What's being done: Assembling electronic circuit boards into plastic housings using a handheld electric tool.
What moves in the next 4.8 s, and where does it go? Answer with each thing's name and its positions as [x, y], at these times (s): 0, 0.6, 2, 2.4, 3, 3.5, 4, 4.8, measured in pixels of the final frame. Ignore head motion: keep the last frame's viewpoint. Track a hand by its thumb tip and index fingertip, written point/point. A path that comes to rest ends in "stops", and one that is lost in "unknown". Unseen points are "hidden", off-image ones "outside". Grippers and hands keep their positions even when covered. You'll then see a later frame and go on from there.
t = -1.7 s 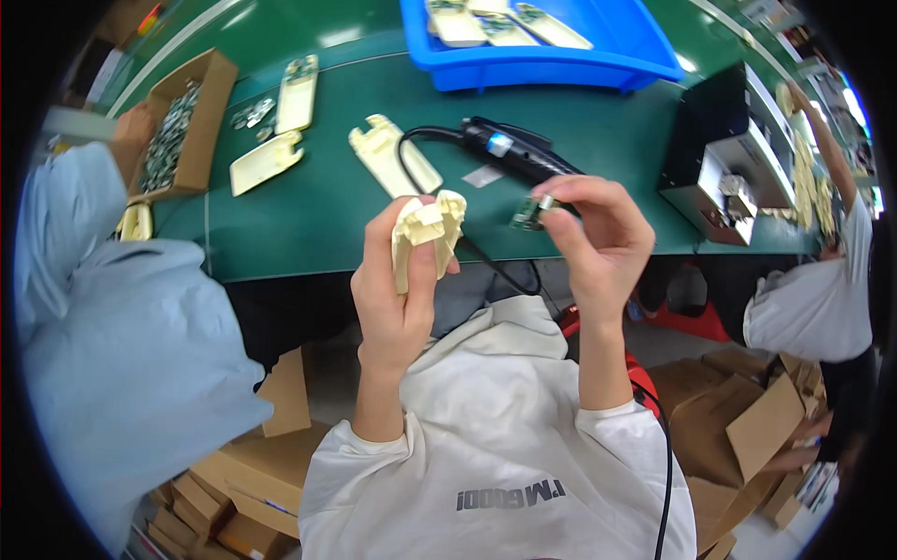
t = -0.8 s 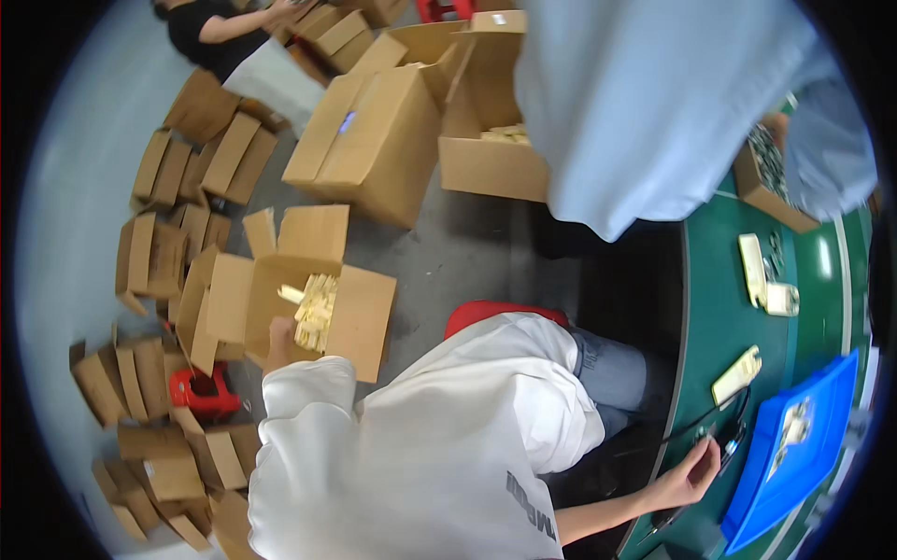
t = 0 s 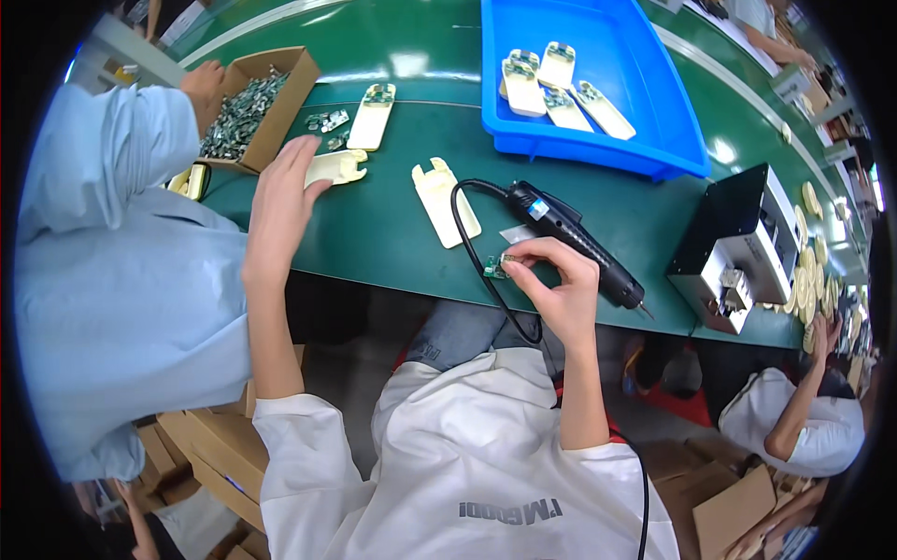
cream plastic housing: [334, 168] [375, 199] [451, 295] [452, 301] [453, 308] [460, 310] [460, 310] [460, 302]
small green circuit board: [496, 266] [506, 269] [453, 279] [454, 279] [454, 287] [461, 292] [460, 292] [467, 278]
left hand: [326, 173]/[318, 147] [382, 229]/[363, 187] [455, 293]/[470, 257] [446, 284]/[477, 264] [444, 290]/[477, 273] [452, 296]/[484, 271] [454, 295]/[486, 276] [448, 274]/[487, 268]
right hand: [510, 264]/[515, 252] [515, 268]/[522, 255] [472, 278]/[475, 256] [475, 281]/[476, 263] [477, 294]/[480, 281] [484, 299]/[486, 285] [485, 299]/[488, 286] [493, 277]/[482, 242]

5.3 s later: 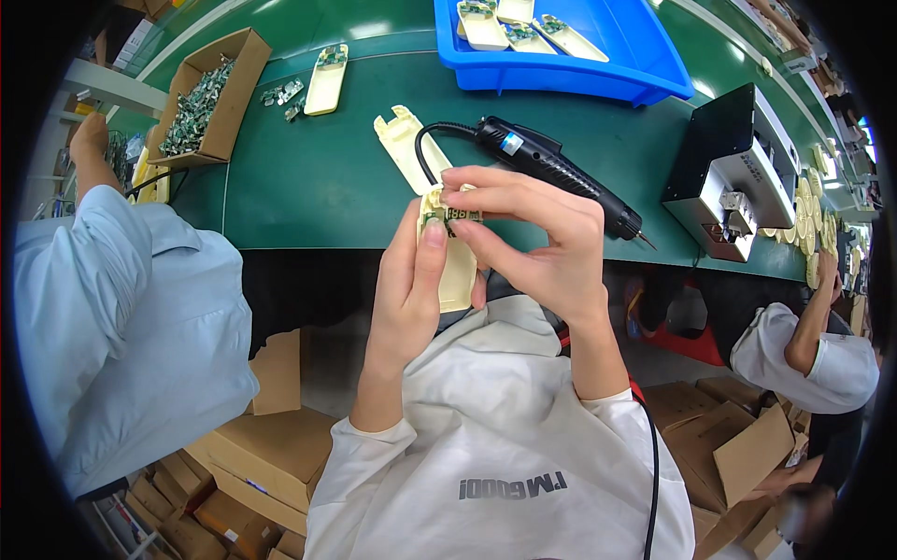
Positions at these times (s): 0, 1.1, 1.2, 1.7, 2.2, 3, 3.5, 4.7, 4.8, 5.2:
black electric screwdriver: [558, 172] [558, 172] [558, 172] [558, 172] [558, 172] [558, 172] [558, 172] [768, 266] [793, 312] [847, 271]
cream plastic housing: [448, 252] [467, 257] [470, 259] [476, 246] [465, 251] [457, 261] [462, 258] [475, 231] [502, 229] [557, 219]
small green circuit board: [447, 218] [472, 232] [473, 234] [480, 222] [467, 221] [455, 231] [459, 229] [473, 199] [504, 198] [560, 188]
left hand: [434, 218]/[471, 208] [448, 238]/[472, 210] [448, 237]/[473, 209] [458, 225]/[476, 197] [445, 225]/[463, 191] [429, 236]/[468, 212] [441, 237]/[450, 197] [477, 213]/[466, 166] [508, 211]/[499, 164] [556, 198]/[555, 163]
right hand: [467, 225]/[458, 196] [493, 253]/[473, 193] [495, 252]/[474, 193] [498, 240]/[482, 186] [483, 231]/[471, 181] [485, 238]/[465, 184] [478, 241]/[471, 184] [785, 273]/[770, 204] [820, 329]/[826, 263] unknown

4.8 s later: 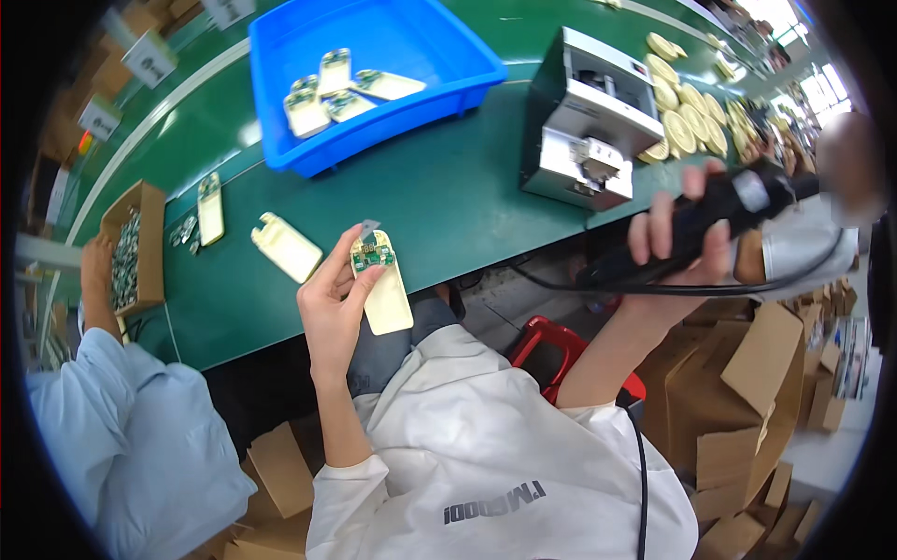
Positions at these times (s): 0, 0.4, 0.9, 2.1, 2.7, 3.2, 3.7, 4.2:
black electric screwdriver: [690, 227] [739, 149] [702, 130] [530, 119] [513, 122] [504, 129] [486, 124] [636, 206]
cream plastic housing: [381, 283] [428, 253] [426, 257] [449, 254] [448, 258] [448, 257] [441, 254] [305, 82]
small green circuit board: [373, 256] [420, 225] [419, 229] [438, 227] [436, 229] [437, 227] [432, 224] [285, 84]
left hand: [379, 266]/[359, 229] [422, 234]/[408, 205] [423, 239]/[410, 212] [439, 237]/[429, 206] [441, 237]/[433, 210] [442, 236]/[436, 206] [437, 233]/[433, 204] [260, 73]/[238, 54]
right hand: [727, 228]/[704, 157] [772, 135]/[769, 96] [685, 86]/[698, 74] [415, 147]/[456, 76] [401, 157]/[435, 97] [420, 147]/[441, 103] [432, 139]/[450, 98] [653, 206]/[656, 129]

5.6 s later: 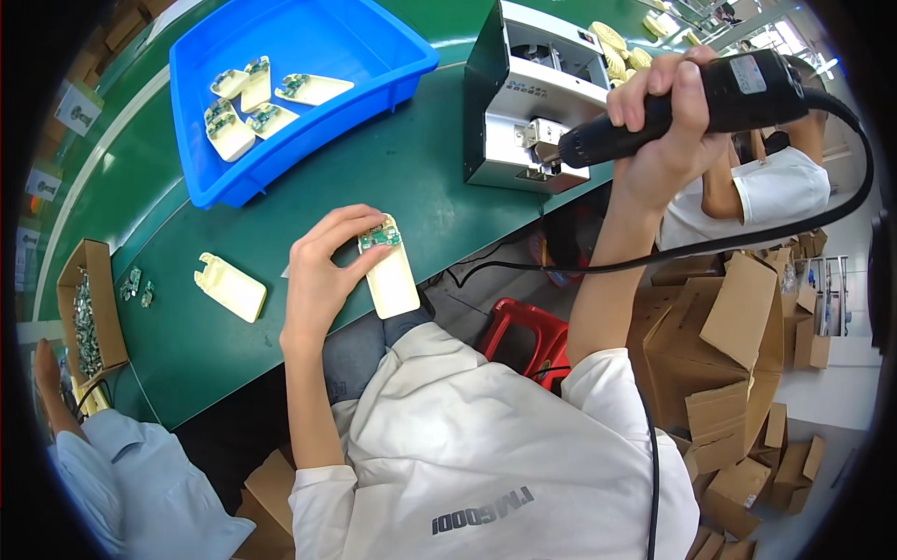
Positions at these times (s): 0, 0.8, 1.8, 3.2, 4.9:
black electric screwdriver: [684, 106] [578, 132] [434, 147] [558, 235] [211, 270]
cream housing with circuit board: [388, 266] [391, 265] [390, 272] [167, 124] [118, 147]
left hand: [384, 249]/[378, 221] [392, 246]/[382, 218] [391, 250]/[382, 221] [124, 126]/[113, 122] [234, 351]/[222, 359]
right hand: [691, 74]/[687, 52] [569, 97]/[566, 32] [328, 187]/[354, 158] [544, 236]/[554, 142] [216, 345]/[199, 290]

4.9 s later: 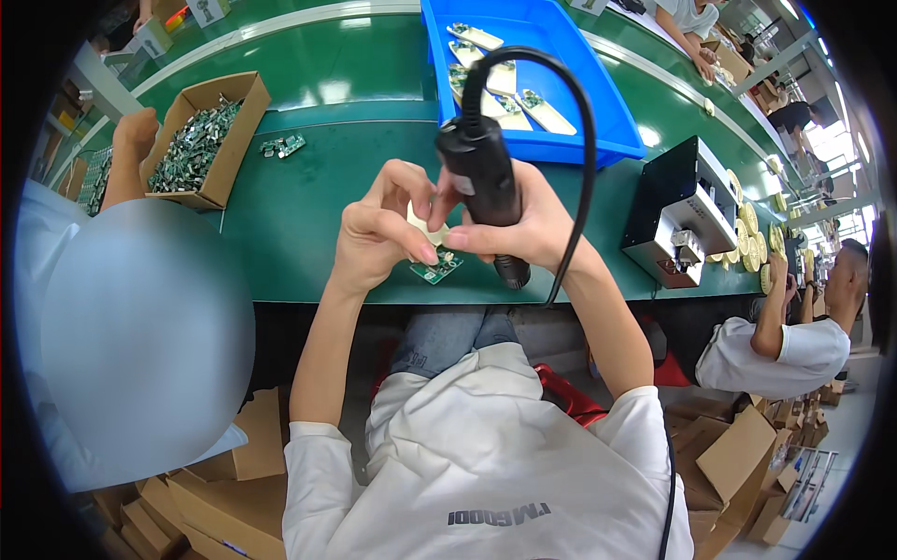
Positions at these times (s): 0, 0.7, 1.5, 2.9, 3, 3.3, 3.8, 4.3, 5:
black electric screwdriver: [485, 189] [498, 165] [527, 153] [506, 223] [508, 221] [517, 216] [526, 219] [555, 199] [560, 202]
cream plastic housing: [425, 227] [435, 232] [430, 220] [466, 281] [467, 280] [471, 275] [479, 271] [471, 253] [477, 254]
small green circuit board: [436, 265] [448, 222] [483, 189] hidden hidden hidden hidden [488, 227] [493, 227]
left hand: [433, 263]/[424, 262] [446, 207]/[453, 197] [437, 211]/[418, 185] [469, 247]/[498, 252] [468, 246]/[497, 251] [470, 239]/[499, 245] [482, 238]/[508, 242] [478, 225]/[502, 218] [481, 229]/[491, 196]
right hand: [448, 246]/[440, 194] [451, 218]/[450, 150] [494, 192]/[512, 136] [498, 251]/[504, 184] [499, 250]/[505, 185] [505, 248]/[516, 185] [516, 238]/[530, 186] [516, 238]/[536, 178] [521, 245]/[529, 191]

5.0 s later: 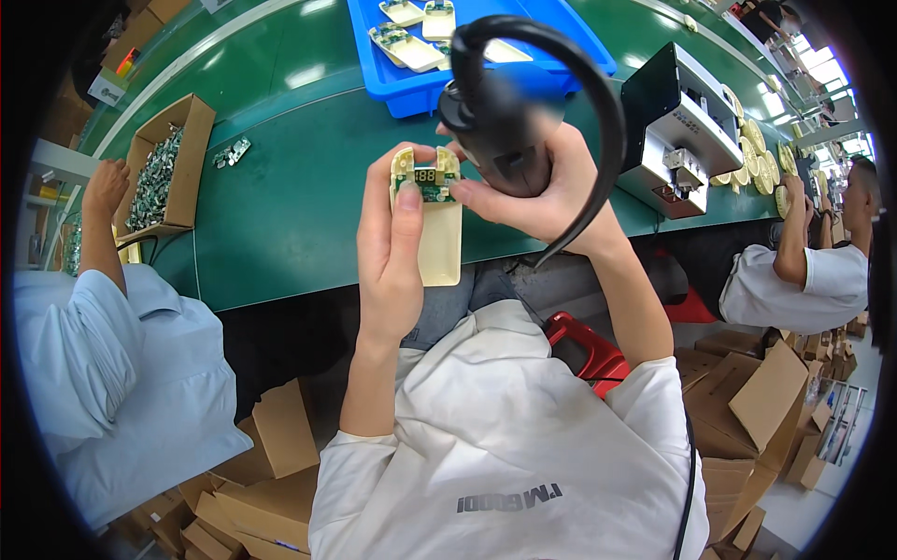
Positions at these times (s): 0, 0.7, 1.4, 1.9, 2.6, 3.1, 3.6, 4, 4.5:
black electric screwdriver: [500, 137] [567, 132] [801, 186] [772, 154] [753, 163] [750, 168] [747, 165] [744, 166] [743, 172]
cream plastic housing: [432, 214] [434, 256] [478, 215] [478, 217] [484, 220] [482, 222] [477, 220] [478, 222] [471, 226]
small green circuit board: [426, 183] [410, 208] [476, 186] [477, 187] [485, 190] [483, 193] [479, 192] [479, 194] [473, 198]
left hand: [409, 190]/[421, 149] [427, 234]/[410, 180] [475, 197]/[471, 169] [478, 202]/[476, 173] [489, 206]/[489, 178] [486, 207]/[483, 179] [482, 205]/[484, 177] [481, 206]/[485, 179] [476, 211]/[480, 183]
right hand: [460, 197]/[461, 133] [499, 189]/[505, 117] [810, 162]/[816, 144] [783, 121]/[780, 107] [806, 163]/[782, 125] [795, 170]/[775, 139] [790, 162]/[770, 133] [786, 158]/[769, 133] [782, 161]/[766, 139]

